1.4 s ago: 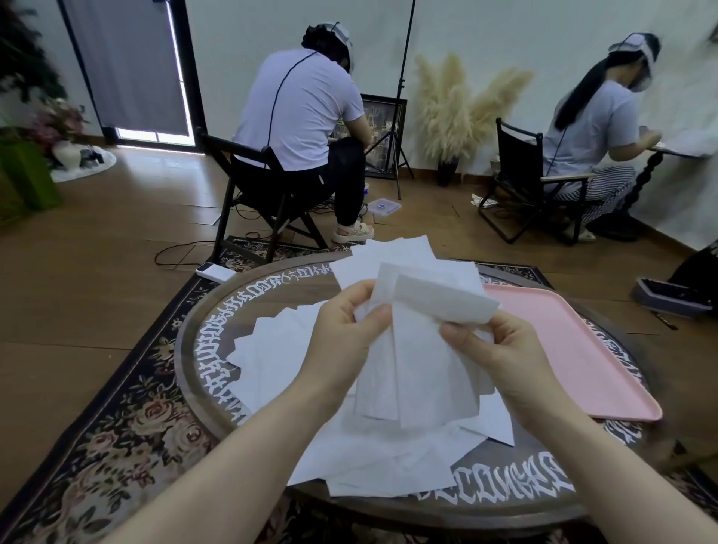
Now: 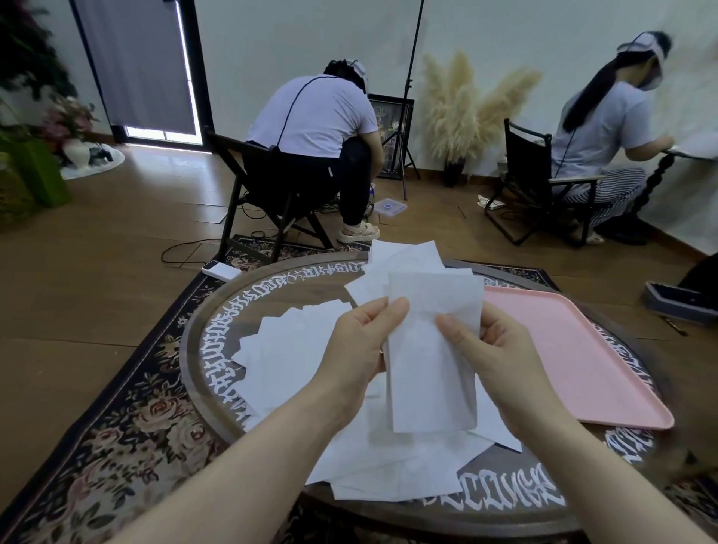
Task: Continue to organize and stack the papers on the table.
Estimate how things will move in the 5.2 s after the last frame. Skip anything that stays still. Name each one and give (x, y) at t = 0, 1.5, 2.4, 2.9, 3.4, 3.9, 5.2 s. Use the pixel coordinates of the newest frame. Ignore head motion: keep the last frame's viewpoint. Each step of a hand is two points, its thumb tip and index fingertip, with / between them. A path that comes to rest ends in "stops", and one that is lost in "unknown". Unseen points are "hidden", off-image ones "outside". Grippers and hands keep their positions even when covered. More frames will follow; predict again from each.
bunch of white paper napkins: (430, 343) (433, 340) (434, 350) (433, 348) (405, 342) (421, 342) (451, 374)
left hand: (406, 303)/(424, 306) (406, 304)/(416, 274) (437, 346)/(448, 334) (405, 310)/(418, 307) (379, 294)/(398, 307) (378, 297)/(397, 307) (417, 319)/(445, 334)
right hand: (442, 317)/(433, 303) (457, 340)/(449, 317) (441, 342)/(455, 331) (488, 303)/(483, 316) (426, 346)/(427, 344) (464, 316)/(459, 325) (458, 308)/(458, 320)

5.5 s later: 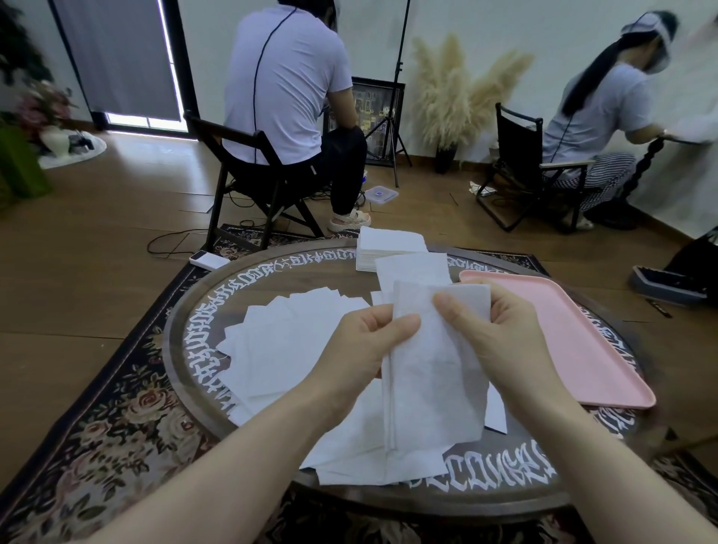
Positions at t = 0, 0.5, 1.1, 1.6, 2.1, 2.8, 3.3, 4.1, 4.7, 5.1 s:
bunch of white paper napkins: (435, 359) (425, 353) (426, 313) (438, 342) (423, 347) (430, 348) (428, 348) (416, 338) (417, 327) (433, 328)
left hand: (415, 319)/(432, 324) (411, 315)/(430, 318) (379, 303)/(376, 244) (395, 320)/(393, 259) (379, 290)/(399, 306) (394, 292)/(414, 298) (392, 301)/(417, 310) (388, 294)/(408, 287) (354, 282)/(369, 277) (350, 291)/(372, 291)
right hand: (440, 292)/(439, 303) (441, 316)/(446, 284) (488, 296)/(471, 281) (463, 299)/(450, 286) (452, 305)/(441, 291) (449, 300)/(436, 288) (442, 299)/(433, 290) (476, 274)/(431, 283) (484, 287)/(462, 305) (495, 268)/(480, 275)

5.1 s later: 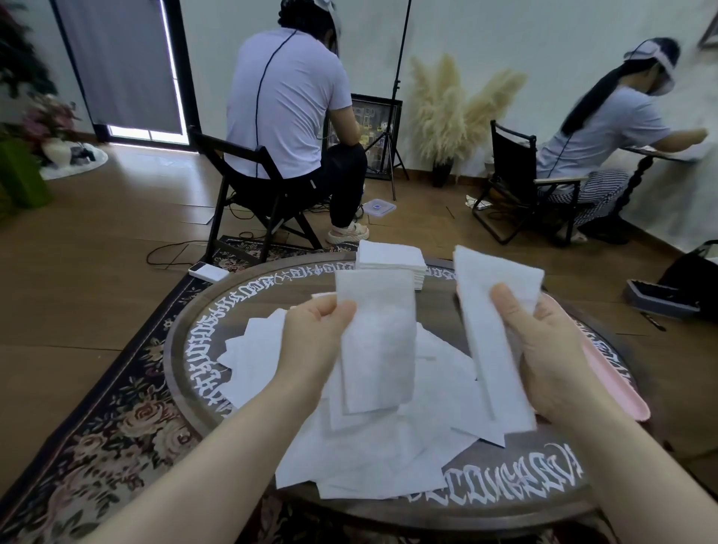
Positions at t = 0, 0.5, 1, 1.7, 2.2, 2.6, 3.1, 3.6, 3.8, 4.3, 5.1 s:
bunch of white paper napkins: (432, 342) (422, 365) (426, 364) (426, 365) (415, 356) (412, 356) (413, 356) (416, 357) (419, 357) (424, 348) (427, 354)
left hand: (352, 305)/(373, 306) (386, 306)/(404, 316) (389, 304)/(411, 308) (400, 303)/(417, 314) (391, 315)/(408, 304) (396, 314)/(375, 260) (375, 336)/(382, 334) (391, 293)/(406, 315) (404, 331)/(413, 314) (386, 302)/(406, 300) (388, 315)/(375, 266)
right hand: (492, 284)/(477, 291) (431, 315)/(423, 307) (433, 310)/(428, 299) (432, 311)/(427, 301) (430, 316)/(448, 268) (442, 328)/(460, 261) (437, 333)/(454, 263) (437, 328)/(455, 262) (440, 325)/(460, 259) (457, 309)/(452, 294) (447, 308)/(440, 294)

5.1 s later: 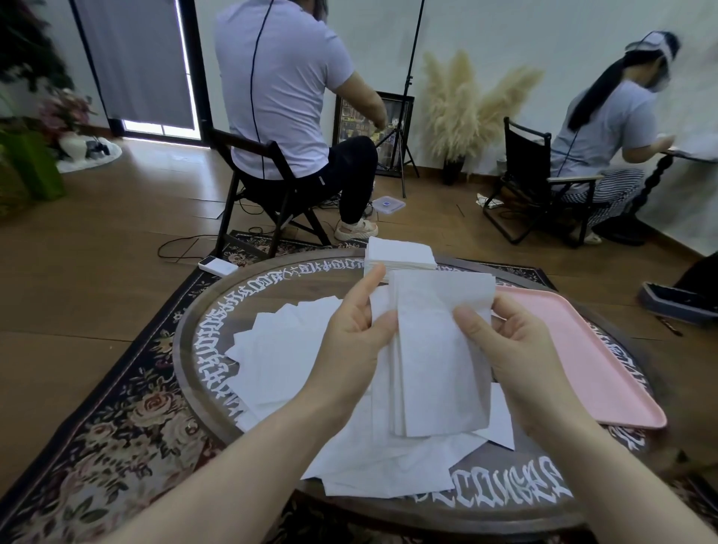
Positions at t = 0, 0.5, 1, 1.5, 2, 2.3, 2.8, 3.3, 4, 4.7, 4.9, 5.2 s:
bunch of white paper napkins: (438, 353) (437, 354) (435, 354) (435, 361) (432, 361) (439, 358) (450, 331) (427, 349) (483, 355) (440, 360) (441, 356) (451, 357)
left hand: (399, 313)/(386, 263) (402, 307)/(418, 282) (413, 326)/(416, 294) (422, 343)/(436, 323) (410, 330)/(422, 308) (413, 328)/(421, 309) (384, 311)/(385, 268) (381, 303)/(369, 250) (316, 287)/(342, 272) (392, 296)/(389, 297) (389, 291)/(389, 295) (399, 303)/(416, 309)
right hand: (459, 307)/(452, 293) (457, 309)/(450, 295) (458, 316)/(466, 290) (449, 347)/(458, 282) (452, 341)/(455, 320) (454, 329)/(443, 313) (513, 301)/(501, 292) (475, 333)/(452, 327) (523, 315)/(475, 302) (484, 324)/(464, 313) (479, 316)/(472, 306) (470, 317)/(465, 307)

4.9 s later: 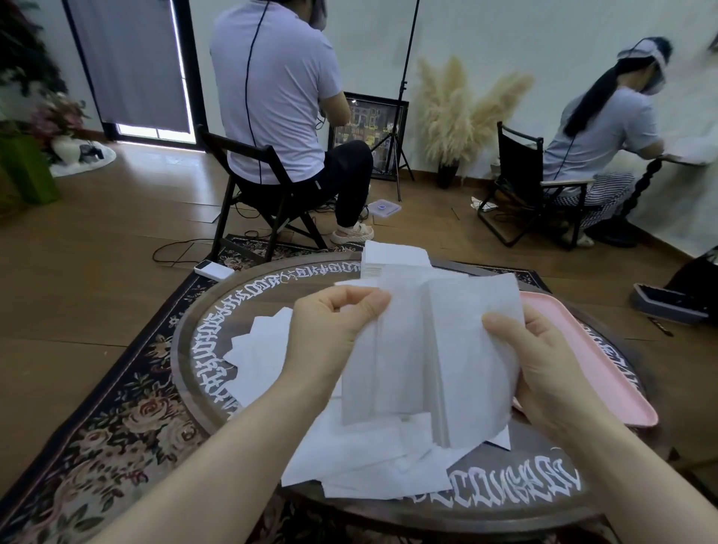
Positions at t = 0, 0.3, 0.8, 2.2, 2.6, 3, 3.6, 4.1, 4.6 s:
bunch of white paper napkins: (438, 357) (447, 358) (433, 360) (430, 363) (430, 365) (425, 352) (465, 354) (427, 362) (442, 353)
left hand: (387, 294)/(386, 298) (396, 306)/(413, 312) (420, 319)/(414, 316) (398, 309)/(420, 313) (423, 319)/(422, 314) (401, 310)/(413, 304) (344, 279)/(362, 279) (387, 325)/(393, 316) (379, 309)/(388, 327)
right hand: (475, 317)/(468, 308) (466, 318)/(461, 309) (468, 325)/(430, 324) (457, 323)/(442, 308) (450, 324)/(442, 309) (456, 327)/(447, 301) (488, 320)/(480, 306) (452, 325)/(436, 310) (471, 314)/(463, 301)

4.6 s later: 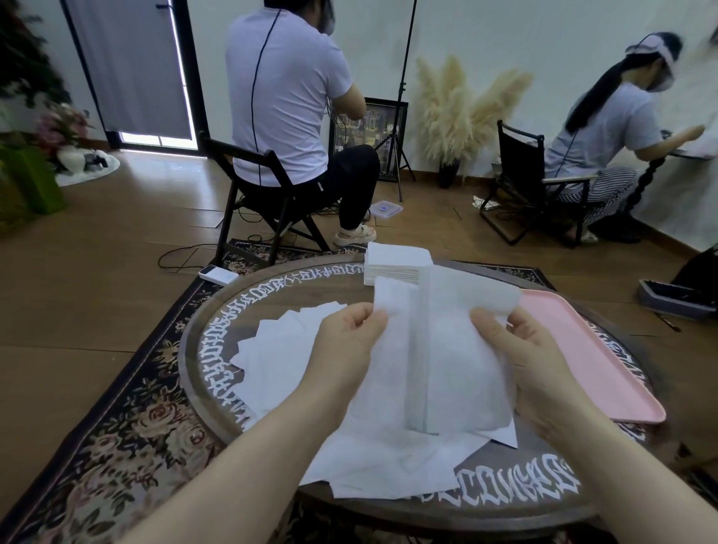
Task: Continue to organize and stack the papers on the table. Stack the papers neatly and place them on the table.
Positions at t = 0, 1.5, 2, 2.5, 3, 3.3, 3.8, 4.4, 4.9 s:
bunch of white paper napkins: (447, 352) (425, 344) (416, 345) (407, 342) (406, 362) (402, 343) (406, 240) (401, 254) (400, 256)
left hand: (383, 310)/(392, 328) (402, 316)/(418, 306) (393, 316)/(402, 301) (358, 341)/(355, 338) (366, 364)/(364, 361) (373, 332)/(354, 349) (368, 238)/(368, 225) (370, 250)/(367, 240) (370, 250)/(366, 242)
right hand: (474, 314)/(466, 301) (447, 317)/(455, 293) (413, 355)/(410, 333) (442, 345)/(452, 346) (434, 387)/(438, 368) (438, 352)/(444, 356) (433, 250)/(436, 247) (429, 257)/(431, 253) (430, 258)/(434, 256)

